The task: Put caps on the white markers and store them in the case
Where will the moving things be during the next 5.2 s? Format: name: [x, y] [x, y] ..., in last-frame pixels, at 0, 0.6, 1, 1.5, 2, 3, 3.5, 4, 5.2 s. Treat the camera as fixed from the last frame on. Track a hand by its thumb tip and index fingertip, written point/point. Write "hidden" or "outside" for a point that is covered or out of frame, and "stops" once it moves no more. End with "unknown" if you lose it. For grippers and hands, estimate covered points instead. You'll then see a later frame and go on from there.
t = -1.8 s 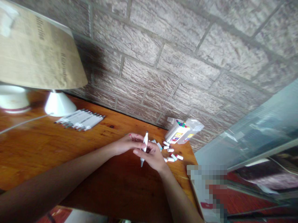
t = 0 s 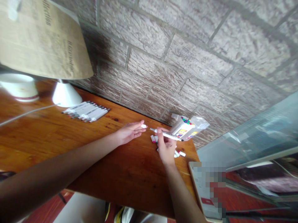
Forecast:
left hand: [145, 121]/[145, 124] [146, 122]/[144, 124] [145, 122]/[144, 123] [147, 125]/[147, 125] [145, 123]/[147, 122] [145, 122]/[147, 122] [145, 125]/[147, 124] [144, 125]/[143, 127] [146, 122]/[140, 128]
right hand: [159, 129]/[157, 128] [155, 132]/[155, 130] [155, 133]/[156, 129] [153, 133]/[153, 132] [158, 132]/[158, 132] [156, 133]/[156, 133] [156, 132]/[156, 134] [157, 132]/[158, 133] [152, 135]/[151, 133]

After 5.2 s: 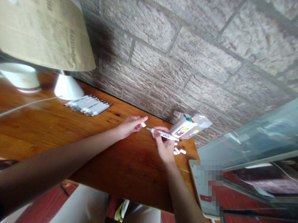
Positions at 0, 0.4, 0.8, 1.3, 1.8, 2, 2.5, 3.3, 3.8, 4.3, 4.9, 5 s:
white dual-tip marker: [163, 134] [161, 135] [173, 136] [171, 135] [179, 132] [179, 132] [177, 132] [169, 133] [172, 136] [171, 136] [176, 135] [176, 135]
white marker cap: [143, 125] [143, 125] [142, 123] [143, 125] [144, 125] [144, 124] [147, 128] [146, 137] stops
left hand: [149, 118]/[142, 124] [149, 119]/[141, 125] [147, 116]/[141, 124] [148, 117]/[141, 125] [148, 119]/[142, 126] [148, 118]/[145, 124] [149, 123]/[149, 125] [147, 138]/[148, 138] stops
right hand: [154, 131]/[153, 129] [152, 132]/[151, 128] [160, 130]/[159, 133] [159, 130]/[158, 131] [175, 125]/[172, 124] [173, 125]/[171, 124] [172, 125]/[168, 126] [161, 128]/[160, 125] [165, 128]/[165, 123] [164, 129]/[165, 123] [174, 127]/[167, 123] [174, 127]/[167, 123]

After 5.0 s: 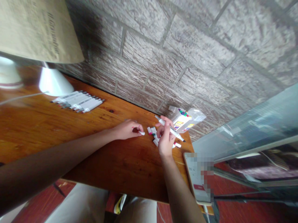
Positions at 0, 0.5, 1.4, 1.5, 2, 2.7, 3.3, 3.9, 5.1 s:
right hand: [169, 121]/[162, 118] [166, 123]/[162, 120] [172, 119]/[163, 123] [172, 119]/[163, 123] [171, 120]/[164, 120] [166, 121]/[161, 121] [164, 122]/[159, 122] [162, 121]/[158, 122] [158, 121]/[154, 123]

